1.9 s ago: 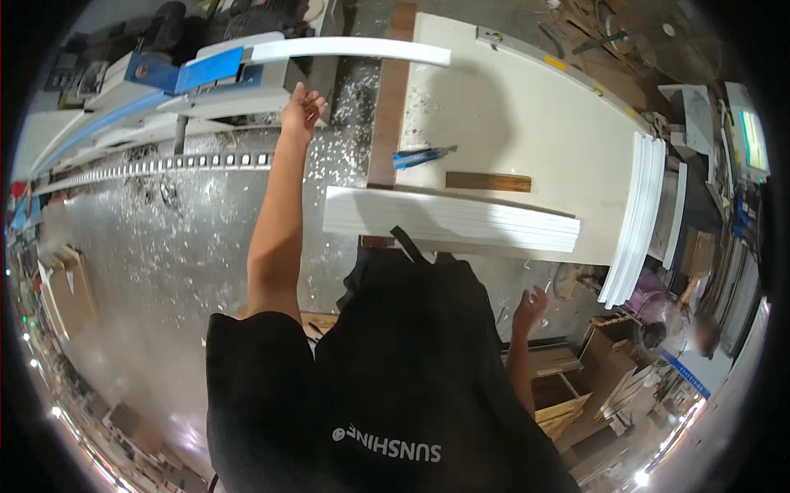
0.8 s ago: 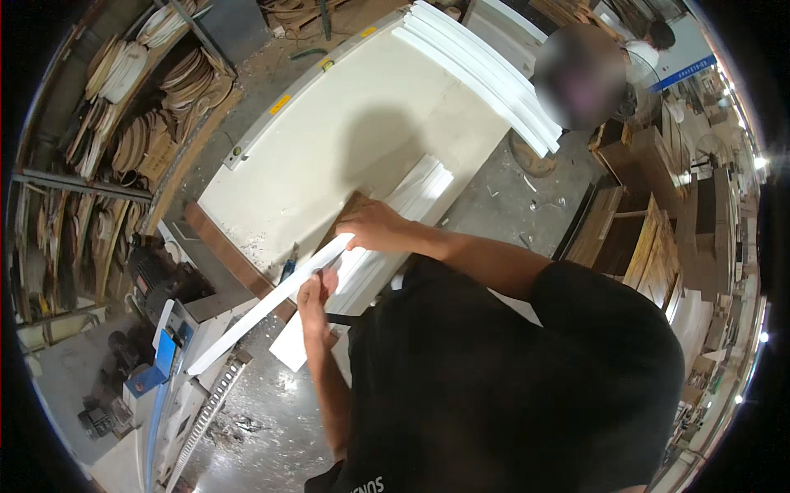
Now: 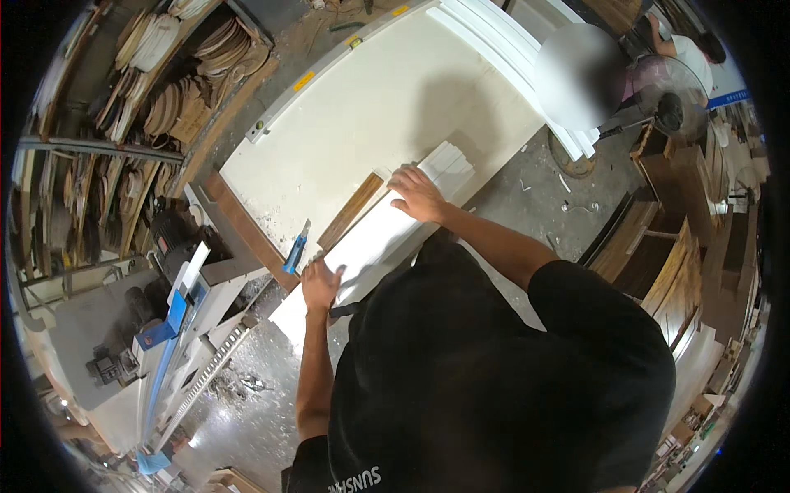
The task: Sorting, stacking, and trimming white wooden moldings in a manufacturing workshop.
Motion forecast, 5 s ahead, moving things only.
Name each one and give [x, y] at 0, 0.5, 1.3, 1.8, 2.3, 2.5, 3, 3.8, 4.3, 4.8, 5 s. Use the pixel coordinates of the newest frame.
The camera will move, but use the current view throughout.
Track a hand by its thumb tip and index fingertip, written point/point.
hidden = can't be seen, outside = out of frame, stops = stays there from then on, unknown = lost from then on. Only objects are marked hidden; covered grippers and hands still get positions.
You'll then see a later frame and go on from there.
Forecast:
stack of white moldings: [380, 246] [378, 247] [367, 171] [237, 299] [346, 270] [360, 264] [365, 260] [374, 252] [373, 249] [376, 246] [378, 244]
flat brown wooden block: [351, 211] [351, 211] [351, 211] [351, 211] [351, 211] [351, 211] [355, 204] [254, 352] [282, 341] stops
left hand: [343, 271]/[321, 256] [399, 264]/[372, 211] [383, 217]/[334, 157] [210, 369]/[187, 316] [281, 351]/[286, 314] [306, 316]/[331, 315] [348, 223]/[333, 211] [280, 360]/[281, 361] [309, 355]/[293, 351] stops
right hand: [392, 204]/[390, 190] [443, 236]/[443, 226] [372, 257]/[363, 219] [307, 334]/[234, 246] [388, 266]/[342, 236] [394, 263]/[351, 237] [393, 261]/[347, 235] [449, 144]/[446, 140] stops

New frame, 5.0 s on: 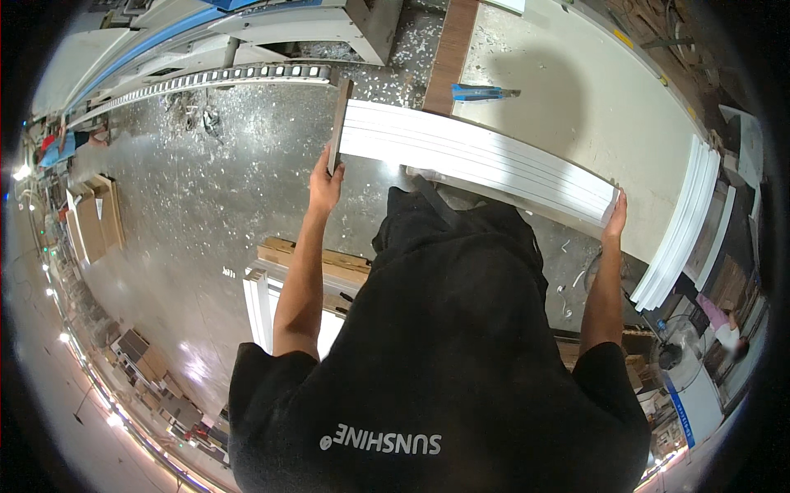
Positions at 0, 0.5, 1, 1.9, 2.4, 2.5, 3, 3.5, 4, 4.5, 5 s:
stack of white moldings: [484, 155] [483, 154] [473, 151] [465, 150] [466, 152] [465, 152] [464, 148] [482, 160] [497, 175] [483, 170] [480, 154]
flat brown wooden block: [338, 128] [341, 130] [344, 125] [346, 126] [345, 125] [344, 124] [350, 127] [346, 124] [359, 124] [347, 125] [350, 124]
left hand: [342, 167]/[331, 145] [344, 167]/[335, 146] [334, 159]/[339, 146] [342, 138]/[345, 127] [339, 136]/[346, 125] [340, 136]/[345, 124] [346, 137]/[351, 124] [337, 141]/[339, 129] [349, 137]/[361, 129] [339, 137]/[345, 125] [341, 137]/[348, 127]
right hand: [625, 194]/[619, 186] [620, 175]/[638, 187] [379, 166]/[396, 93] [384, 161]/[391, 103] [382, 159]/[388, 103] [381, 160]/[388, 103] [379, 164]/[388, 102] [500, 146]/[531, 125] [609, 242]/[617, 228] [611, 219]/[614, 219] [420, 174]/[445, 108]

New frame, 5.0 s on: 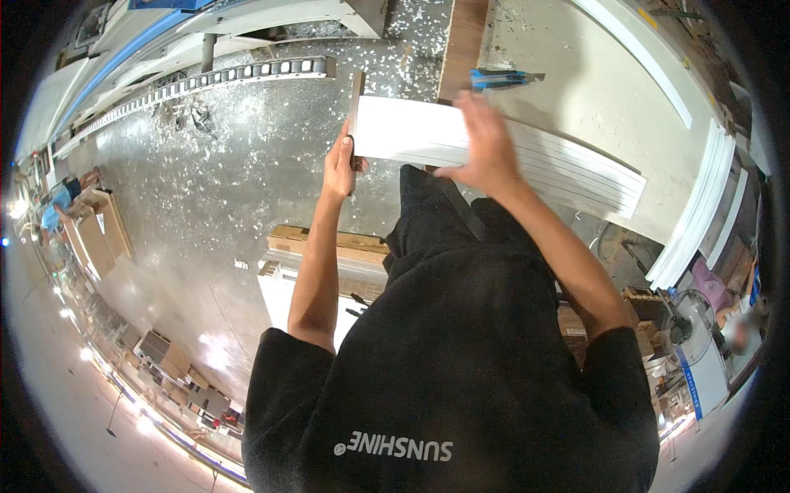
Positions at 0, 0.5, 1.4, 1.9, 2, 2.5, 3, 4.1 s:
stack of white moldings: [504, 148] [491, 145] [490, 142] [486, 142] [491, 144] [501, 153] [518, 154] [478, 134]
flat brown wooden block: [354, 120] [355, 124] [358, 122] [342, 111] [347, 95] [538, 113] [557, 119] [557, 119]
blue utility knife: [502, 78] [502, 78] [502, 78] [502, 78] [502, 78] [502, 78] [494, 58] [369, 173]
left hand: [346, 135]/[351, 120] [348, 135]/[353, 118] [350, 122]/[351, 107] [337, 108]/[344, 105] [351, 98]/[346, 91] [540, 114]/[541, 88] [484, 66]/[489, 42] [372, 174]/[380, 156]
right hand: [439, 170]/[462, 97] [406, 157]/[407, 93] [408, 161]/[407, 95] [407, 163]/[406, 99] [411, 163]/[410, 98] [402, 143]/[406, 97] [404, 139]/[406, 95] [432, 149]/[424, 89]

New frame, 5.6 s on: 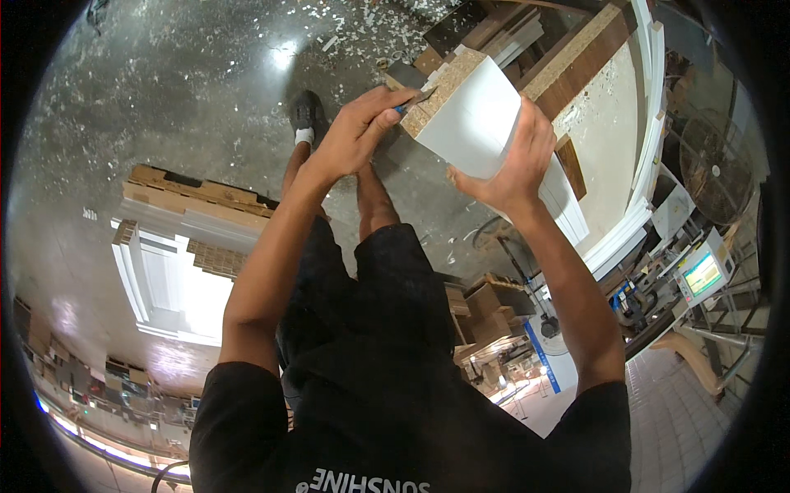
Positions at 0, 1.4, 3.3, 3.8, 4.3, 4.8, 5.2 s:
stack of white moldings: [525, 160] [529, 162] [542, 177] [508, 177] [521, 195] [527, 197] [514, 179]
blue utility knife: [397, 111] [433, 68] [390, 24] [587, 90] [576, 96] stops
left hand: [398, 115]/[409, 95] [431, 71]/[444, 56] [436, 39]/[408, 29] [578, 92]/[587, 73] [485, 141]/[479, 104] [458, 219]/[451, 194] [463, 198]/[457, 178]
right hand: [460, 161]/[520, 94] [461, 158]/[522, 94] [454, 151]/[522, 90] [412, 130]/[480, 77] [495, 198]/[552, 168] [507, 202]/[556, 172] [510, 211]/[550, 173]

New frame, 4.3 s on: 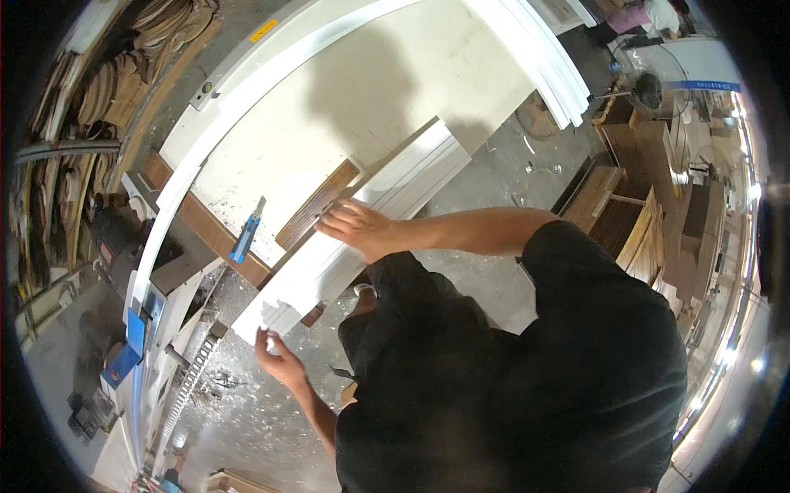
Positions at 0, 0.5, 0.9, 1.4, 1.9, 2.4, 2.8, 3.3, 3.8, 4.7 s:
stack of white moldings: [358, 234] [352, 240] [339, 245] [332, 321] [346, 451] [384, 461] [381, 441] [396, 418] [405, 413] [420, 416]
left hand: [272, 334]/[260, 330] [328, 334]/[318, 329] [356, 285]/[351, 275] [364, 294]/[359, 272] [342, 414]/[325, 402] [377, 451]/[369, 441] [385, 431]/[380, 419] [408, 409]/[403, 399] [394, 407]/[397, 403] [417, 408]/[419, 406]
right hand: [358, 260]/[318, 223] [359, 254]/[322, 217] [362, 258]/[324, 223] [387, 300]/[351, 265] [362, 417]/[330, 403] [340, 425]/[320, 402] [323, 416]/[317, 397] [345, 397]/[340, 382] [360, 385]/[356, 371] [373, 389]/[380, 382]

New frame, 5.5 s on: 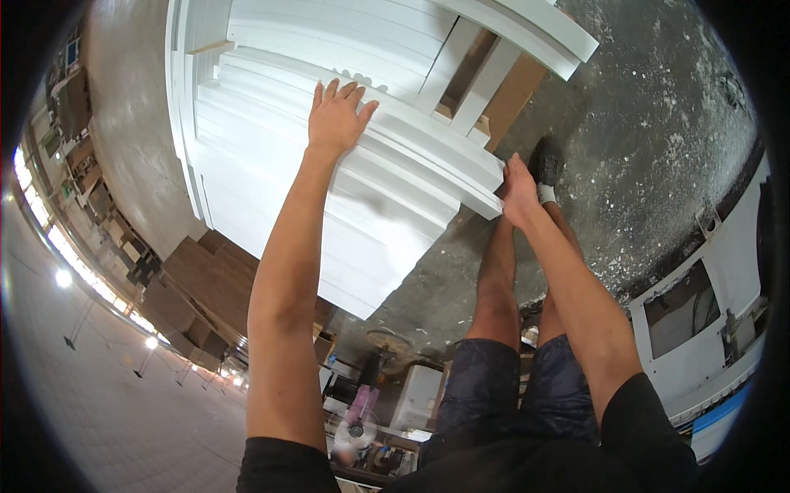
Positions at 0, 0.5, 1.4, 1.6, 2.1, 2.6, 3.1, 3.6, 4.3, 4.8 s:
stack of white moldings: [377, 108] [362, 107] [368, 107] [368, 107] [373, 110] [367, 112] [353, 101] stops
small bundle of white moldings: [370, 148] [370, 148] [371, 156] [368, 169] [370, 189] [353, 184] [336, 157] [347, 141] [344, 121] hidden
left hand: [375, 102]/[360, 87] [348, 88]/[335, 78] [456, 189]/[436, 187] [434, 171]/[421, 173] [443, 200]/[432, 200] [441, 205]/[428, 204] [419, 150]/[398, 169] [436, 148]/[407, 132] [417, 154]/[389, 124] [482, 280]/[467, 266]
right hand: [513, 153]/[493, 155] [491, 136]/[475, 139] [479, 212]/[486, 203] [486, 237]/[490, 226] [475, 179]/[473, 149] [471, 195]/[462, 168] [490, 185]/[476, 174] [477, 201]/[491, 175] [469, 180]/[463, 180] [608, 259]/[585, 239]

